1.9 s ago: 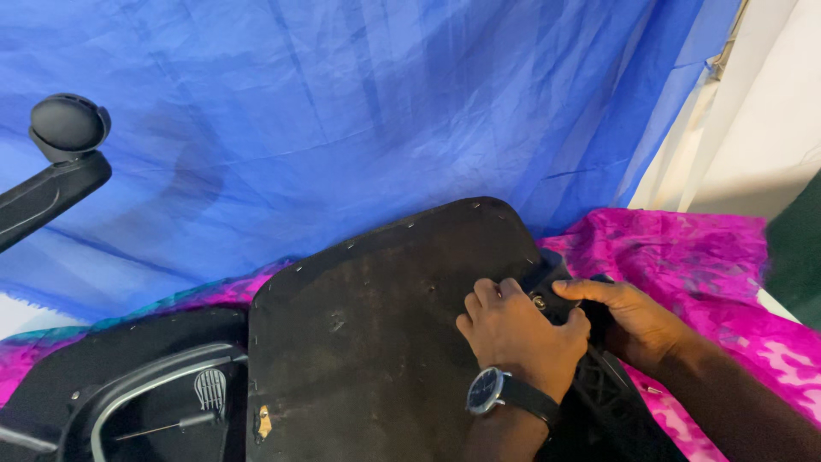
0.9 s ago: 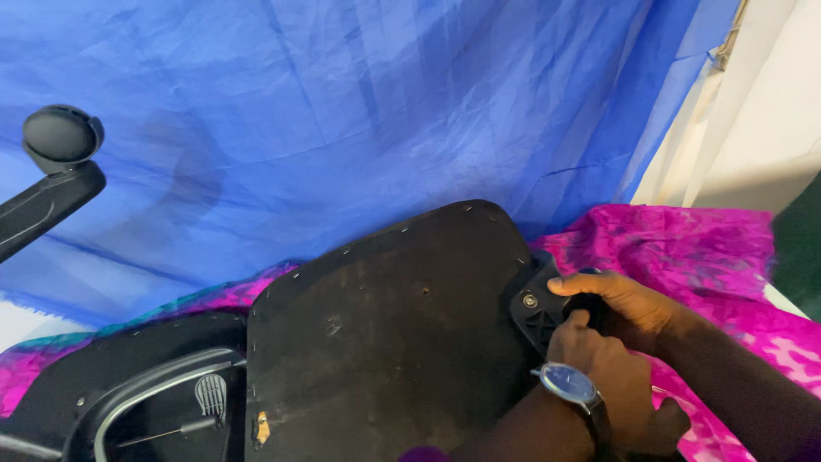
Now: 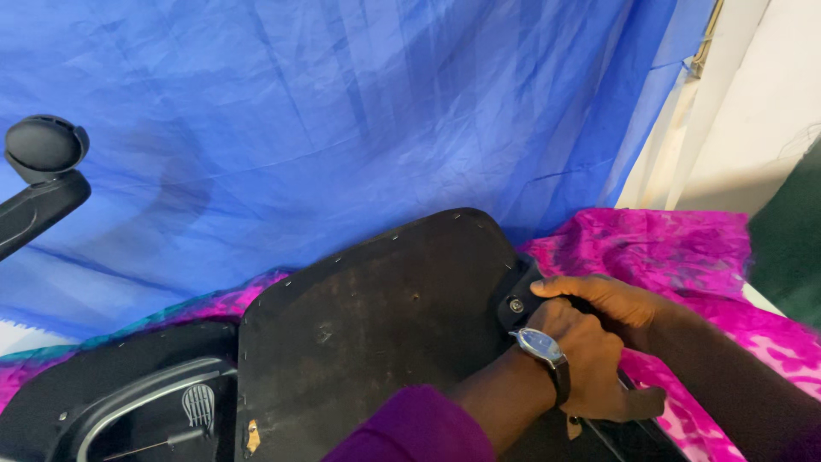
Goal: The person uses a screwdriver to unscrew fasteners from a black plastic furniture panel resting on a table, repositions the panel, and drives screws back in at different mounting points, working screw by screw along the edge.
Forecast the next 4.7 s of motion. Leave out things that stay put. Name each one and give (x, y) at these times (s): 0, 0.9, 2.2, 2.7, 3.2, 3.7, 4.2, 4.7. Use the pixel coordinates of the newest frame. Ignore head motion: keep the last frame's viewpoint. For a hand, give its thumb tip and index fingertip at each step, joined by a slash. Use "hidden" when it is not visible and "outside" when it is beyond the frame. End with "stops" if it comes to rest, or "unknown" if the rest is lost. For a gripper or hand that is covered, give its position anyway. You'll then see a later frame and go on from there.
black-handled screwdriver: hidden (561, 194) (510, 221) (512, 222) (489, 229) (513, 221) (497, 234) (516, 218)
left hand: (665, 408)/(581, 375) (656, 405)/(585, 368) (651, 401)/(584, 363) stops
right hand: (543, 292)/(540, 318) (542, 192)/(549, 174) (496, 227)/(494, 158) (500, 224)/(492, 162) (464, 206)/(459, 169) (489, 205)/(492, 167) (496, 207)/(475, 171) (494, 169)/(523, 152)

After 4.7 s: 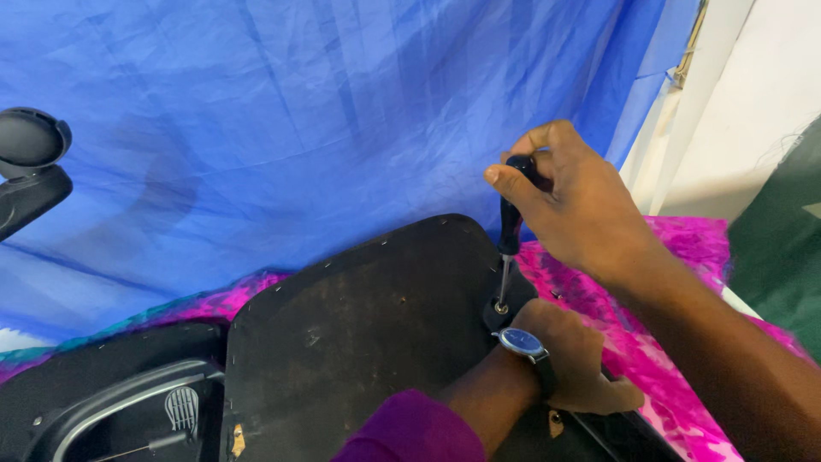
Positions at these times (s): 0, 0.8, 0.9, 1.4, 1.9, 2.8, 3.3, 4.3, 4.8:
black-handled screwdriver: (513, 222) (478, 247) (488, 236) (531, 229) (508, 226) (499, 224) (497, 221) (496, 220) (501, 230)
right hand: (493, 173)/(520, 158) (473, 223)/(448, 200) (475, 197)/(453, 179) (506, 171)/(531, 165) (497, 187)/(511, 177) (472, 204)/(498, 167) (495, 194)/(485, 156) (488, 167)/(474, 159) (470, 201)/(489, 152)

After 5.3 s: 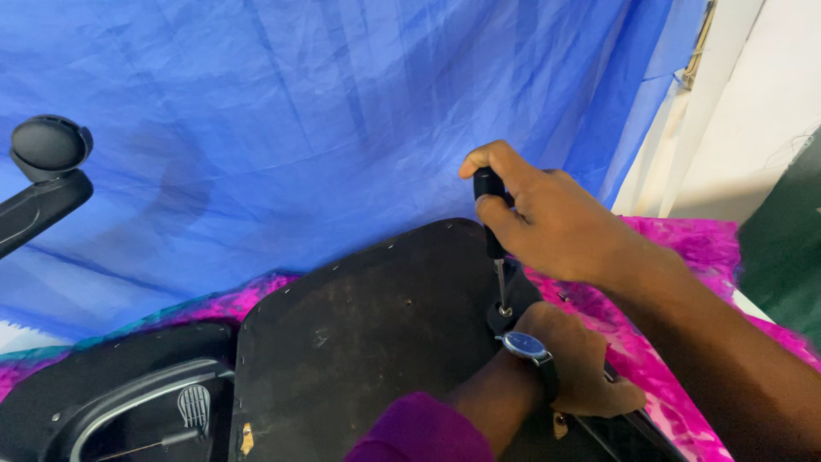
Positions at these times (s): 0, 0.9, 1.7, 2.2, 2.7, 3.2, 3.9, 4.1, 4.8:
black-handled screwdriver: (493, 231) (495, 252) (498, 251) (497, 254) (493, 258) (501, 247) (521, 242) (515, 244) (515, 251)
left hand: (639, 402)/(578, 365) (632, 399)/(567, 370) (631, 400)/(569, 370) (634, 398)/(567, 375) (628, 395)/(568, 369) (631, 394)/(562, 372) (628, 395)/(563, 370) (631, 395)/(560, 379) (628, 394)/(564, 367)
right hand: (482, 207)/(473, 170) (482, 235)/(487, 218) (469, 208)/(495, 194) (484, 223)/(496, 208) (457, 226)/(485, 214) (491, 250)/(492, 226) (506, 194)/(542, 192) (531, 248)/(517, 223) (503, 204)/(545, 213)

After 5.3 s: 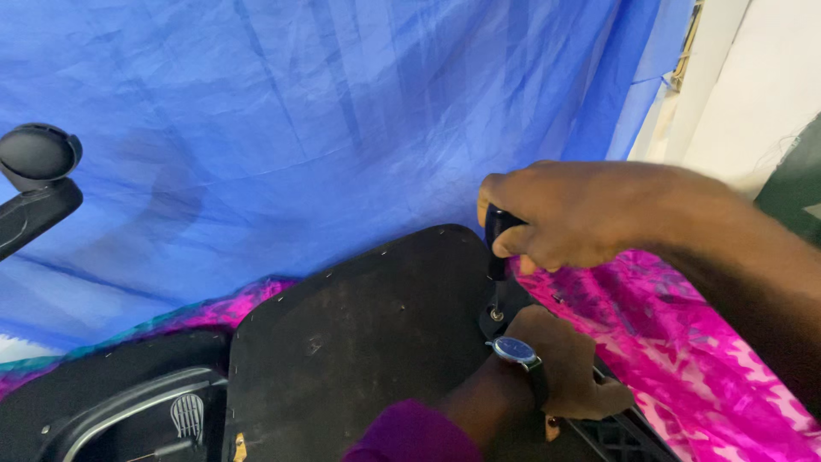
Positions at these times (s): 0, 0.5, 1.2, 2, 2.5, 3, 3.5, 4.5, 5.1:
black-handled screwdriver: (496, 250) (487, 257) (517, 250) (506, 252) (533, 222) (554, 288) (567, 337) (551, 313) (555, 313)
black plastic latticed armrest bracket: (555, 372) (554, 370) (554, 372) (549, 371) (557, 368) (578, 370) (553, 372) (541, 373) (543, 381)
left hand: (627, 398)/(558, 382) (626, 403)/(567, 376) (627, 398)/(556, 383) (622, 397)/(558, 379) (614, 392)/(552, 397) (570, 351)/(469, 298) (532, 320)/(464, 296) (534, 327)/(489, 297) (537, 332)/(496, 295)
right hand: (505, 252)/(515, 238) (469, 221)/(509, 195) (551, 267)/(508, 231) (493, 236)/(541, 259) (532, 212)/(583, 236) (529, 271)/(529, 279) (526, 313)/(521, 321) (510, 265)/(515, 284) (515, 271)/(521, 288)

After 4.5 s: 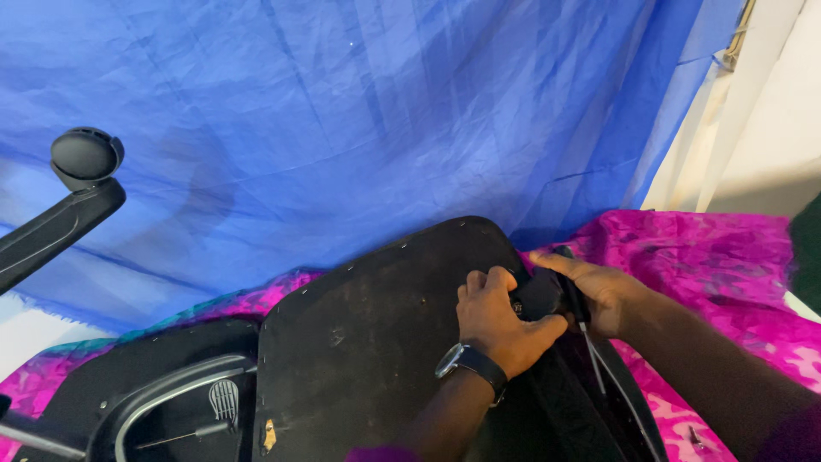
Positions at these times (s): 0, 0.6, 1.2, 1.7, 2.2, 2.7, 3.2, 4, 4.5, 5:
black-handled screwdriver: (579, 311) (583, 311) (551, 232) (518, 222) (503, 229) (492, 234) (488, 240) (488, 239) (506, 229) (508, 232)
black plastic latticed armrest bracket: (566, 372) (567, 379) (567, 386) (551, 384) stops
left hand: (559, 325)/(513, 292) (563, 330)/(520, 291) (546, 338)/(507, 298) (517, 307)/(514, 295) (514, 309)/(513, 301) (511, 311)/(513, 303) (510, 312)/(511, 301) (510, 260)/(509, 253) (522, 253)/(519, 240) (514, 260)/(524, 250)
right hand: (536, 260)/(541, 279) (541, 266)/(548, 284) (529, 204)/(546, 212) (496, 209)/(525, 194) (489, 217)/(494, 179) (476, 227)/(470, 176) (457, 233)/(450, 178) (472, 218)/(464, 196) (474, 225)/(483, 191) (484, 224)/(512, 200)

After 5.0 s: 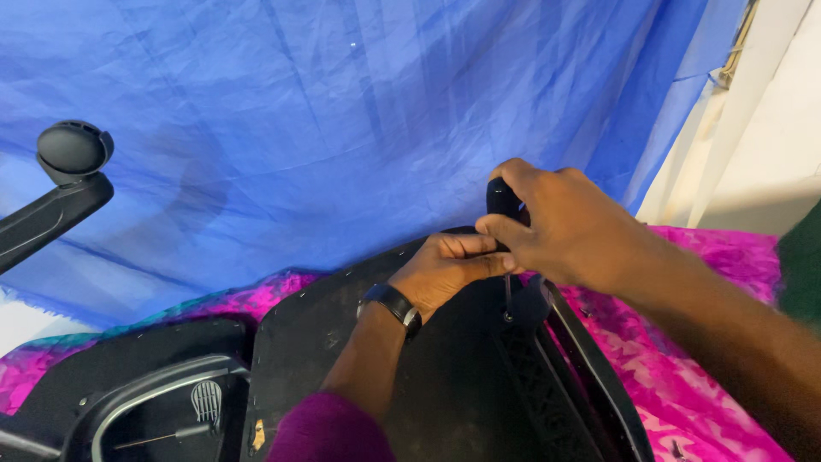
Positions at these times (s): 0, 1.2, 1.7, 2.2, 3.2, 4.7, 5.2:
black-handled screwdriver: (503, 234) (496, 232) (497, 228) (516, 234) (488, 246) (509, 237) (504, 238)
left hand: (509, 261)/(518, 252) (493, 261)/(507, 256) (501, 260)/(508, 252) (528, 262)/(510, 256) (508, 271)/(496, 261) (508, 259)/(524, 256) (499, 261)/(511, 250)
right hand: (480, 225)/(507, 202) (478, 225)/(517, 206) (481, 216)/(515, 194) (501, 232)/(487, 223) (451, 237)/(480, 219) (492, 217)/(514, 202) (489, 223)/(520, 201)

